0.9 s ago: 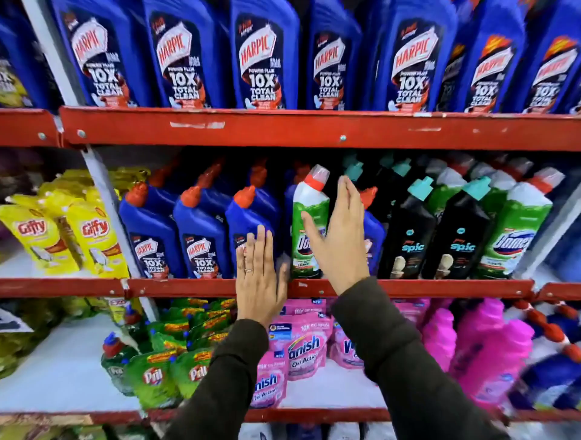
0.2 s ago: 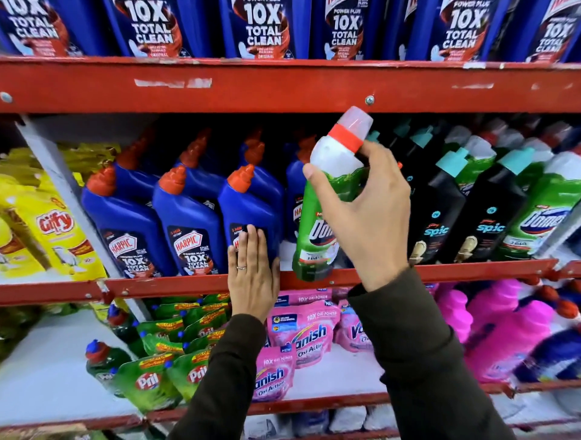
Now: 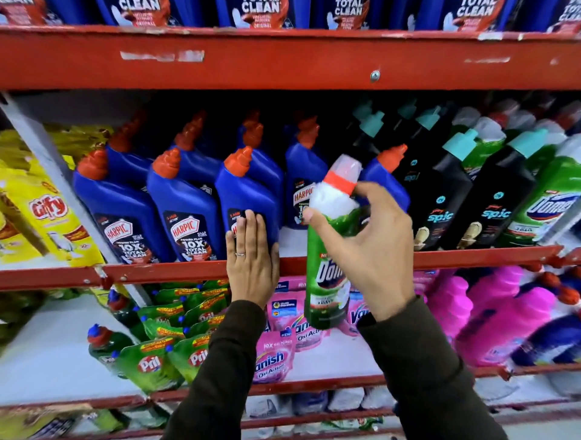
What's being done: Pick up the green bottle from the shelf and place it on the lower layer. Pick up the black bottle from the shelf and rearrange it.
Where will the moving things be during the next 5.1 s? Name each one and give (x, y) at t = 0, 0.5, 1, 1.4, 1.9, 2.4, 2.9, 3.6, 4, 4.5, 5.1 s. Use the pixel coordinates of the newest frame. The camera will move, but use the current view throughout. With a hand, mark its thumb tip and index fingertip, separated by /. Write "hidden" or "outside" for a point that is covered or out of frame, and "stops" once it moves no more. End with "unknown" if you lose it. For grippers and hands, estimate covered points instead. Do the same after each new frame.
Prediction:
green Domex bottle: (331, 247) (323, 335) stops
blue Harpic bottle with orange cap: (386, 189) (386, 189) (386, 189) (372, 203) (332, 203) (318, 210) stops
black Spic bottle with teal cap: (495, 195) (495, 195) (495, 195) (495, 195) (495, 195) (495, 195) (496, 187) (517, 187) (408, 194) (377, 202) (382, 202)
right hand: (311, 206)/(345, 191) (310, 328)/(334, 304) (311, 342)/(334, 298) (362, 198)/(406, 169) (320, 187)/(354, 178) (334, 168)/(372, 146) (486, 158)/(550, 153) (500, 159)/(563, 139) (399, 159)/(443, 145) (361, 172)/(405, 152) (305, 334)/(341, 308)

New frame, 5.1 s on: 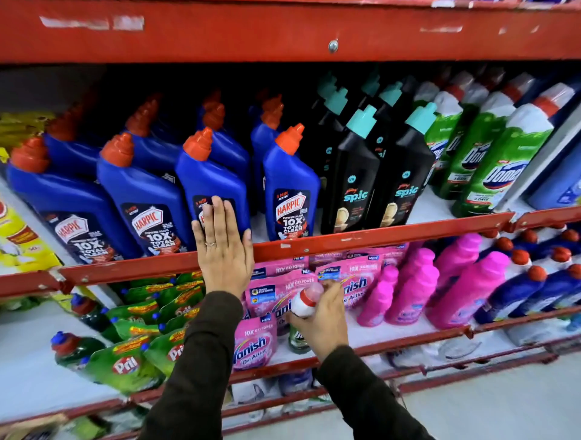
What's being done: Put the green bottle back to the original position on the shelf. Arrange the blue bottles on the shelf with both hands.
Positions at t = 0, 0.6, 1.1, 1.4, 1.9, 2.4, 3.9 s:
green Domex bottle: (302, 319) (400, 239) (487, 159) (462, 162) (472, 162) hidden (576, 205)
left hand: (244, 229)/(218, 202) (243, 227)/(217, 200) (243, 227)/(217, 200) (242, 228)/(216, 201) (245, 230)/(216, 200) (327, 157)/(306, 81) unknown
right hand: (285, 317)/(318, 288) (377, 212)/(415, 185) (470, 138)/(529, 117) (447, 134)/(495, 108) (453, 149)/(519, 114) (458, 130)/(513, 69) outside

